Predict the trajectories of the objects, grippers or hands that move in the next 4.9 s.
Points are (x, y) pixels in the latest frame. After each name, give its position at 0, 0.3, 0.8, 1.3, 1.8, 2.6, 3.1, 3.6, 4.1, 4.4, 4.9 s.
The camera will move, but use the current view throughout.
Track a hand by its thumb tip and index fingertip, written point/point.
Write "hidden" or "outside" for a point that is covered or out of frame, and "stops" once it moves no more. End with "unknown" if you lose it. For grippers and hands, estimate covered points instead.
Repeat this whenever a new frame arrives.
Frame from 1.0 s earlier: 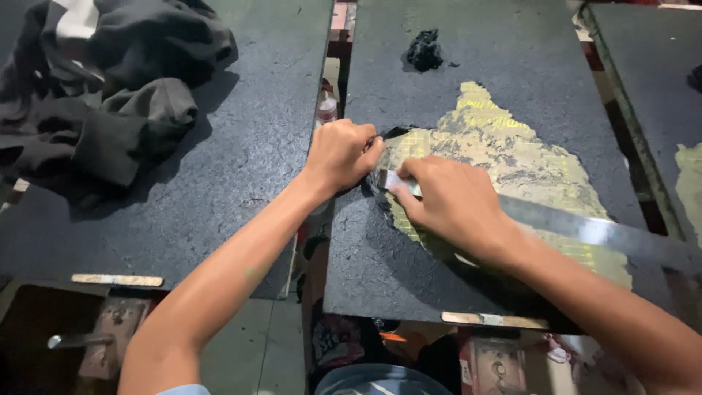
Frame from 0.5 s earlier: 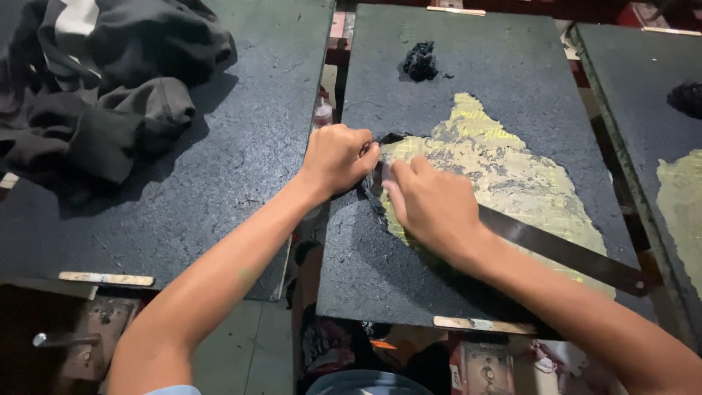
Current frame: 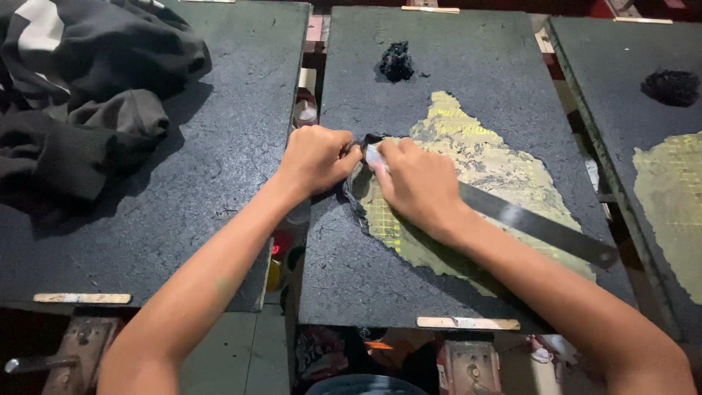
long steel ruler: (491, 206) (491, 218) (486, 208) (488, 207) (492, 207) (513, 198) (480, 212) (483, 199) (507, 202) (498, 204) (490, 198)
left hand: (354, 148)/(336, 157) (355, 149)/(335, 158) (380, 163)/(323, 181) (376, 207)/(339, 199) (361, 193)/(331, 197) (363, 191)/(326, 198) (346, 186)/(334, 194) (342, 185)/(332, 192) (344, 183)/(336, 190) (356, 174)/(333, 193) (330, 217)/(352, 177)
right hand: (378, 170)/(384, 155) (372, 187)/(378, 173) (370, 193)/(380, 183) (375, 192)/(375, 175) (375, 187)/(380, 178) (387, 174)/(396, 167) (371, 183)/(375, 163) (379, 178)/(381, 166) (378, 206)/(376, 201) (381, 193)/(380, 181) (375, 188)/(373, 177)

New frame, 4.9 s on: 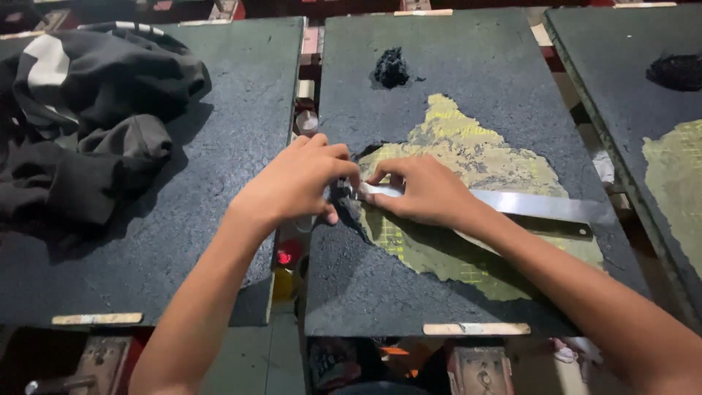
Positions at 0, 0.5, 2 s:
long steel ruler: (489, 201) (481, 212) (480, 218)
left hand: (330, 228)/(350, 187) (335, 195)/(354, 188) (357, 204)/(340, 196)
right hand: (372, 197)/(371, 186) (362, 211)/(378, 194) (364, 197)/(374, 182)

